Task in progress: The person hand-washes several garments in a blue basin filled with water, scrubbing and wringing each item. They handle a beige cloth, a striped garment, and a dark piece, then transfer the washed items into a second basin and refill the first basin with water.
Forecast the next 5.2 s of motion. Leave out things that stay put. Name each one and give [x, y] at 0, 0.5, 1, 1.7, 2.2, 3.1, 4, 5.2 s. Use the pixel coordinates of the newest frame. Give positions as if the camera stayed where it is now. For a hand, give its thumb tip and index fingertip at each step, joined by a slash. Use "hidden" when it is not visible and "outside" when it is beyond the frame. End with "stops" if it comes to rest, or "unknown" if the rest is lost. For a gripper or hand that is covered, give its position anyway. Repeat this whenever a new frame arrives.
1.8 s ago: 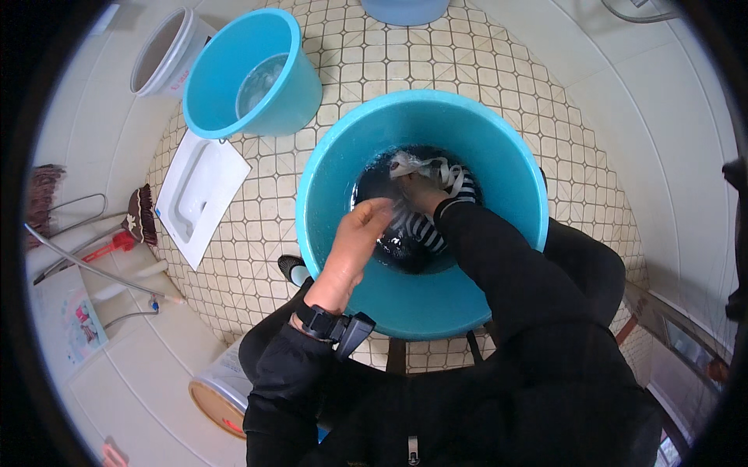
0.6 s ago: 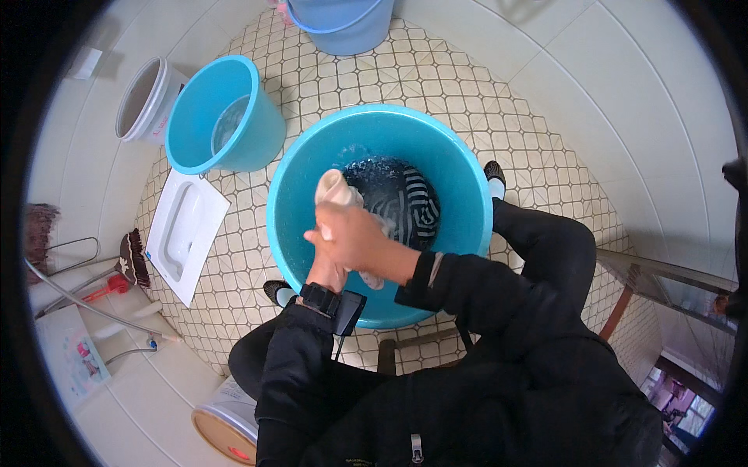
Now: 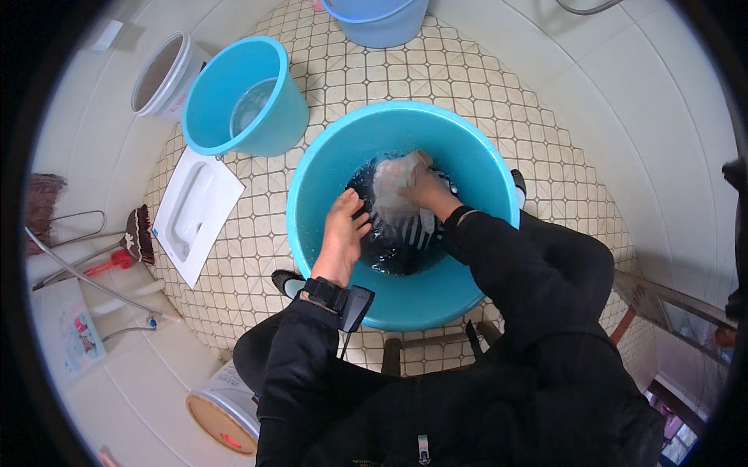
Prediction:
beige cloth: [395, 184] [390, 187] [370, 216] [386, 199] [392, 181] [384, 209] [381, 200] [388, 198]
left hand: [353, 191]/[353, 190] [364, 203]/[363, 199] [340, 181]/[365, 180] [365, 187]/[354, 186] [366, 197]/[357, 188] [348, 184]/[376, 179] [365, 184]/[366, 171] [360, 178]/[367, 177]
right hand: [397, 189]/[417, 167] [406, 196]/[410, 184] [385, 236]/[374, 215] [384, 178]/[391, 172] [397, 208]/[400, 177] [391, 223]/[375, 181] [382, 200]/[375, 167] [377, 185]/[374, 165]

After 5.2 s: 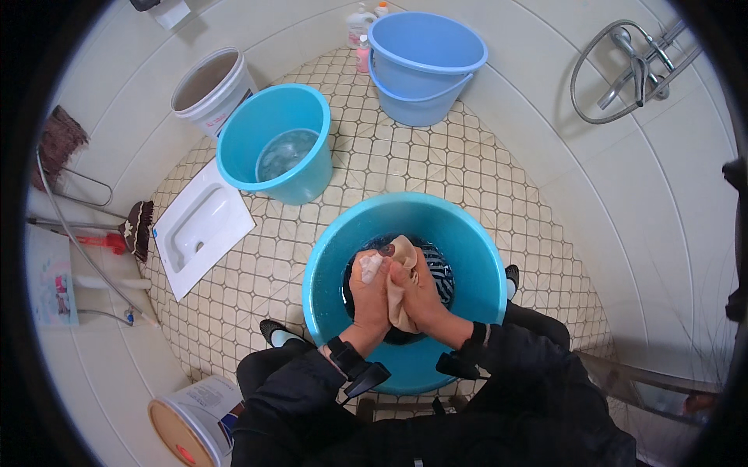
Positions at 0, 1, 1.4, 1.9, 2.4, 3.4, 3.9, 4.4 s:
beige cloth: [400, 278] [423, 259] [440, 34] hidden hidden hidden hidden hidden
black and white striped garment: [438, 276] [438, 276] [438, 276] [438, 276] [438, 276] [438, 276] [438, 276] [419, 314]
black garment: [399, 335] [399, 335] [399, 335] [399, 335] [394, 304] [390, 305] [394, 262] [354, 286]
left hand: [380, 256]/[385, 255] [380, 252]/[366, 239] [397, 275]/[397, 268] [391, 277]/[397, 276] [365, 272]/[369, 268] [361, 267]/[367, 263] [364, 268]/[365, 260] [401, 274]/[401, 270]
right hand: [395, 266]/[392, 246] [430, 226]/[411, 234] [512, 67]/[471, 72] [416, 248]/[414, 255] [410, 317]/[396, 291] [394, 287]/[399, 282] [408, 240]/[416, 237] [427, 299]/[408, 283]

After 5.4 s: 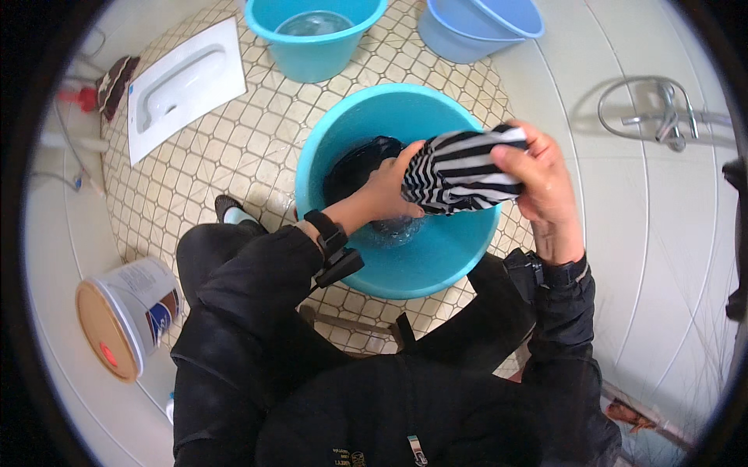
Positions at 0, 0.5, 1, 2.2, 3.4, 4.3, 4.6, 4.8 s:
black and white striped garment: [458, 173] [426, 172] [431, 191] [482, 186] [617, 220] [403, 146] [401, 138] [436, 155]
left hand: [415, 212]/[412, 147] [375, 170]/[380, 159] [388, 196]/[397, 194] [382, 135]/[393, 152] [366, 77]/[357, 73] [366, 110]/[375, 92] [362, 105]/[369, 96] [377, 156]/[369, 136]
right hand: [496, 152]/[490, 141] [448, 177]/[449, 175] [402, 223]/[402, 199] [388, 163]/[389, 164] [556, 175]/[557, 156] [400, 206]/[396, 199] [392, 165]/[394, 157] [425, 149]/[420, 134]

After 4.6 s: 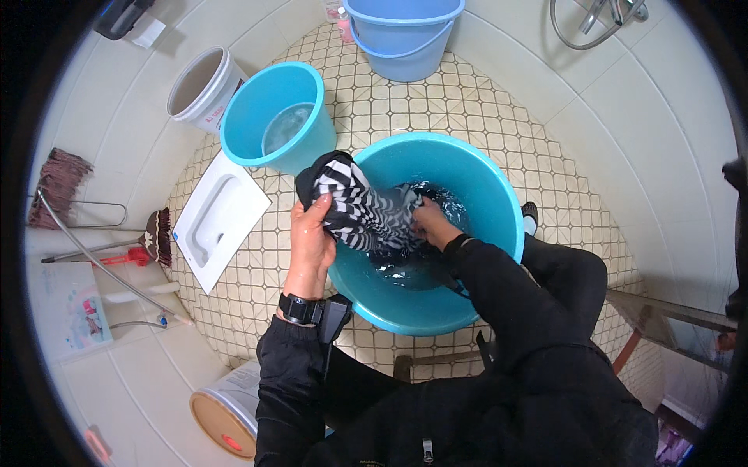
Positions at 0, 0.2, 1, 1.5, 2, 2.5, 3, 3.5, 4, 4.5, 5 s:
black and white striped garment: [362, 210] [393, 211] [396, 222] [431, 193] [409, 241] [403, 232] [405, 236] [403, 228] [411, 215] [433, 171] [403, 224]
left hand: [330, 195]/[333, 182] [376, 219]/[364, 204] [346, 192]/[347, 180] [376, 146]/[379, 99] [394, 227]/[394, 210] [380, 237]/[385, 226] [385, 203]/[392, 209] [385, 204]/[404, 204] [378, 194]/[394, 195] [375, 200]/[366, 190] [370, 215]/[372, 203]
right hand: [407, 211]/[409, 201] [413, 190]/[404, 178] [447, 214]/[450, 201] [461, 128]/[429, 31] [413, 217]/[406, 205] [419, 243]/[415, 232] [409, 193]/[407, 189] [387, 185]/[390, 188] [409, 157]/[410, 167] [521, 20]/[446, 24] [397, 230]/[391, 218]

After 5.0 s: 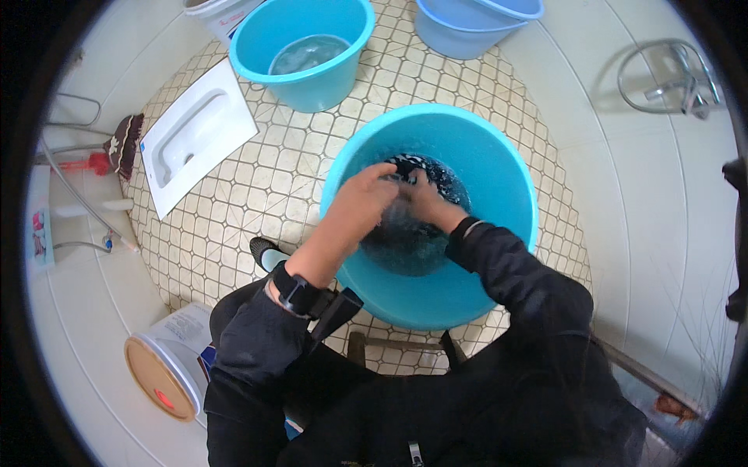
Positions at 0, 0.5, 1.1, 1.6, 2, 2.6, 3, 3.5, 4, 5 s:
black and white striped garment: [403, 198] [398, 184] [455, 184] [564, 222] [413, 224] [428, 239] [444, 183] [581, 201] [413, 232] [481, 210]
left hand: [393, 184]/[394, 168] [382, 191]/[393, 188] [394, 176]/[397, 167] [397, 176]/[401, 170] [395, 180]/[401, 174] [400, 191]/[406, 187] [402, 184]/[407, 180] [396, 179]/[394, 161] [393, 189]/[396, 180] [415, 224]/[413, 148]
right hand: [395, 203]/[391, 187] [381, 222]/[375, 210] [518, 146]/[514, 147] unknown

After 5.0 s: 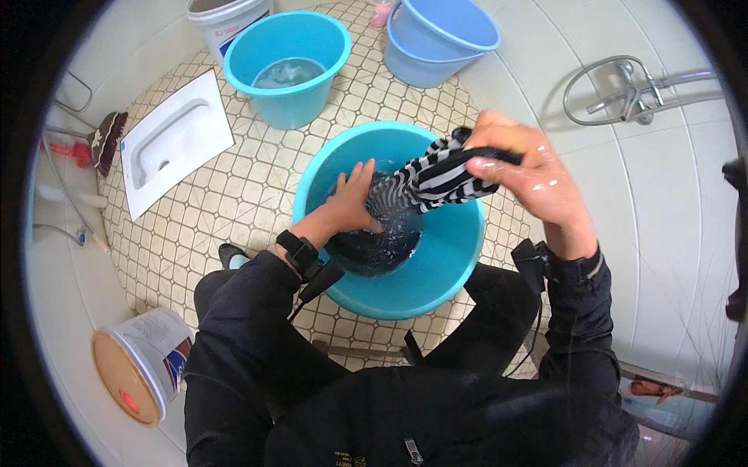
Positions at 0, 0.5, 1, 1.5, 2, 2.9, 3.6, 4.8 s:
black and white striped garment: [427, 182] [451, 136] [391, 200] [387, 202] [404, 235] [407, 185] [379, 205] [392, 199]
left hand: [375, 226]/[375, 159] [389, 197]/[384, 179] [379, 210]/[368, 190] [390, 196]/[385, 157] [358, 188]/[353, 178] [361, 170]/[369, 180] [356, 186]/[357, 193] [345, 163]/[335, 182]
right hand: [467, 171]/[466, 162] [564, 106]/[548, 108] [399, 235]/[405, 168] [387, 219]/[382, 190] [352, 252]/[347, 239] [411, 210]/[430, 153] [393, 189]/[404, 173] [412, 218]/[407, 175]

